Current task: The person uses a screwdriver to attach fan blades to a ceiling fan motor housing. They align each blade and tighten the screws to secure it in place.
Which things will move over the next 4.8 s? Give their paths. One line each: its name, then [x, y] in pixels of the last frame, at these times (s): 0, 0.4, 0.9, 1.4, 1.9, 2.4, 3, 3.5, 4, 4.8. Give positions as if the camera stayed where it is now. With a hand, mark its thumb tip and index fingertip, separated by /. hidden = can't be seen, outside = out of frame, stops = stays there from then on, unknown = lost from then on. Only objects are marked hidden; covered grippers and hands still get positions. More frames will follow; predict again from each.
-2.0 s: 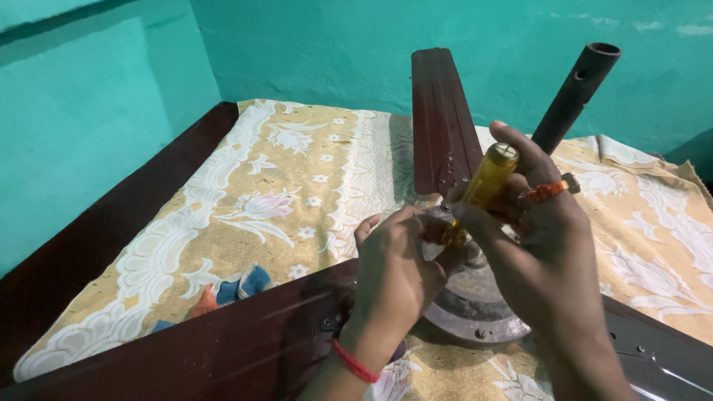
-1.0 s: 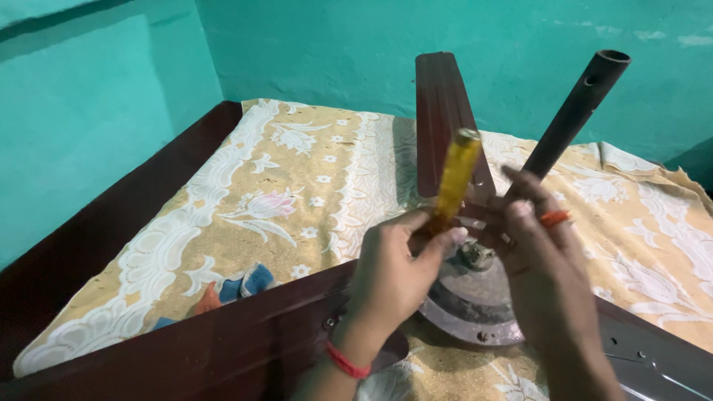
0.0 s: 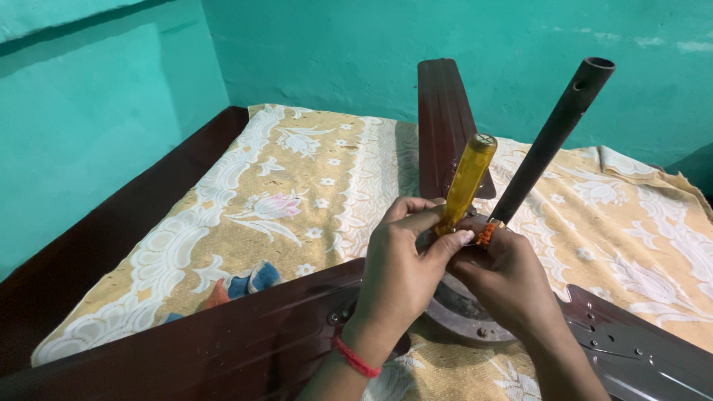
yellow-handled screwdriver: [467, 184] [469, 184] [467, 200] [422, 169] [441, 167] [441, 175] [449, 176] [592, 218] [628, 244] [504, 185]
left hand: [467, 237]/[459, 219] [469, 236]/[461, 214] [461, 243]/[453, 231] [440, 219]/[431, 204] [453, 223]/[439, 212] [454, 225]/[439, 213] [459, 230]/[443, 217] [590, 275]/[572, 259] [619, 290]/[604, 264] [500, 236]/[496, 218]
right hand: [448, 258]/[445, 240] [448, 257]/[445, 236] [479, 246]/[488, 203] [422, 296]/[435, 289] [423, 296]/[435, 292] [420, 296]/[430, 294] [425, 286]/[436, 285] [563, 278]/[562, 267] [552, 285]/[548, 269] [486, 280]/[472, 258]

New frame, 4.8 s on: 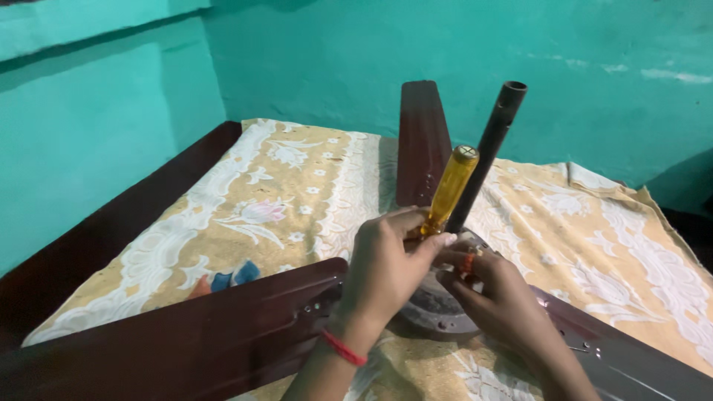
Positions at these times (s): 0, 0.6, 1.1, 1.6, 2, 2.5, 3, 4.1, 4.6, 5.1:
yellow-handled screwdriver: [449, 190] [412, 186] [415, 184] [419, 185] [385, 181] [397, 178] [394, 173] [402, 175] [411, 173] [403, 180]
dark brown fan blade: [189, 336] [189, 336] [189, 336] [189, 336] [189, 336] [196, 330] [215, 320] [218, 312] [228, 313] [229, 326]
left hand: [446, 234]/[444, 219] [409, 226]/[405, 212] [409, 224]/[409, 209] [409, 226]/[408, 216] [384, 220]/[387, 214] [389, 221]/[390, 213] [392, 210]/[395, 205] [396, 219]/[394, 199] [401, 217]/[403, 200] [391, 223]/[398, 210]
right hand: [443, 278]/[433, 259] [404, 255]/[406, 253] [408, 252]/[410, 251] [409, 249]/[412, 250] [397, 205]/[412, 172] [383, 174]/[384, 167] [376, 131]/[383, 145] [396, 140]/[416, 156] [403, 134]/[419, 148] [390, 135]/[411, 152]

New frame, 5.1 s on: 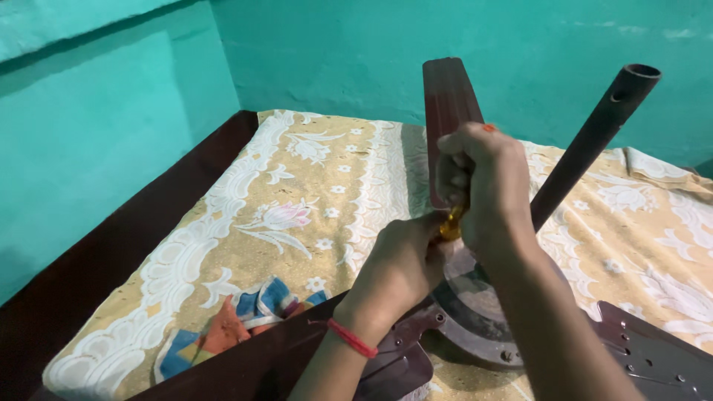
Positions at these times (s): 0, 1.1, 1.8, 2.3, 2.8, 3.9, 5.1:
yellow-handled screwdriver: [463, 192] [455, 190] [459, 188] [471, 188] [454, 192] [481, 191] [477, 191]
left hand: [446, 241]/[453, 225] [455, 250]/[447, 238] [455, 248]/[447, 231] [461, 239]/[450, 226] [455, 242]/[448, 229] [466, 264]/[449, 248] [448, 248]/[455, 230]
right hand: [450, 138]/[479, 161] [440, 130]/[463, 159] [455, 117]/[469, 176] [478, 97]/[480, 143] [462, 106]/[451, 136] [491, 109]/[495, 126] [489, 113]/[493, 136]

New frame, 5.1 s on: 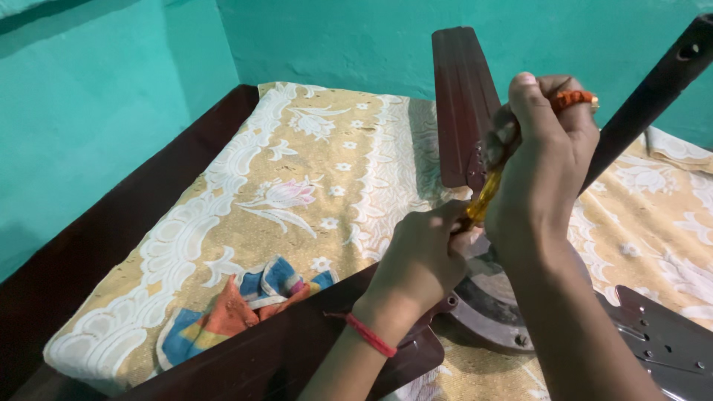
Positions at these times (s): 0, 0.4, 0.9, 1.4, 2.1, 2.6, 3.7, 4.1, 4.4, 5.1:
yellow-handled screwdriver: [501, 170] [497, 172] [507, 171] [514, 177] [498, 175] [490, 162] [476, 160] [479, 157] [486, 158] [501, 158]
left hand: [462, 232]/[470, 213] [468, 232]/[471, 218] [480, 234]/[483, 205] [475, 229]/[470, 214] [476, 223]/[473, 216] [470, 220]/[468, 212] [457, 222]/[456, 209] [470, 202]/[455, 195] [472, 211]/[471, 197] [470, 213]/[478, 182]
right hand: [525, 79]/[527, 106] [508, 91]/[519, 120] [519, 106]/[526, 136] [538, 97]/[549, 133] [515, 86]/[521, 126] [500, 84]/[509, 120] [475, 98]/[492, 129] [490, 88]/[489, 116] [496, 99]/[483, 121] [503, 75]/[481, 113]

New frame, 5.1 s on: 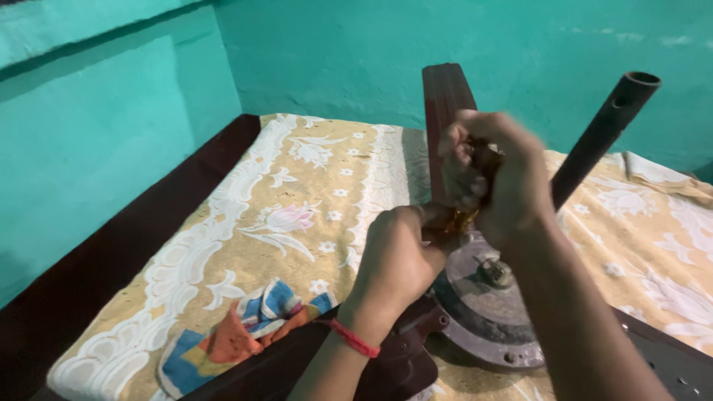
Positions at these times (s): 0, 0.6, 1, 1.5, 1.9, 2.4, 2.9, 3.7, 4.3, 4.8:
yellow-handled screwdriver: [476, 187] [473, 185] [471, 173] [470, 187] [466, 186] [487, 192] [490, 198] [488, 210] stops
left hand: [452, 237]/[459, 208] [467, 228]/[463, 217] [460, 237]/[451, 229] [457, 232]/[449, 212] [469, 226]/[454, 212] [475, 237]/[473, 216] [469, 252]/[474, 227] [474, 258]/[475, 231] [480, 253]/[473, 231] [475, 257]/[467, 231]
right hand: [471, 117]/[455, 148] [447, 154]/[449, 147] [448, 150]/[444, 149] [460, 142]/[461, 133] [455, 156]/[450, 146] [477, 159]/[463, 139] [508, 108]/[461, 136] [487, 136]/[450, 152] [495, 139]/[458, 155] [478, 141]/[448, 152]

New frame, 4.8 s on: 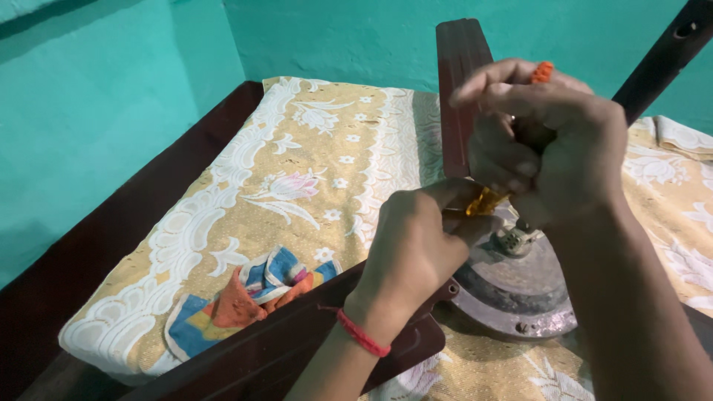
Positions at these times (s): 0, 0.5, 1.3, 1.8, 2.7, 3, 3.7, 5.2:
yellow-handled screwdriver: [510, 167] [487, 163] [499, 162] [506, 153] [489, 141] [480, 159] [519, 150] [507, 153]
left hand: [492, 222]/[483, 195] [481, 215]/[477, 183] [478, 213]/[476, 187] [489, 213]/[485, 177] [475, 190]/[464, 172] [477, 213]/[474, 185] [480, 211]/[489, 176] [492, 227]/[483, 197]
right hand: [506, 83]/[469, 97] [476, 109]/[447, 94] [487, 114]/[463, 91] [496, 101]/[477, 84] [471, 88]/[471, 76] [484, 76]/[461, 125] [532, 103]/[508, 61] [510, 91]/[498, 90]

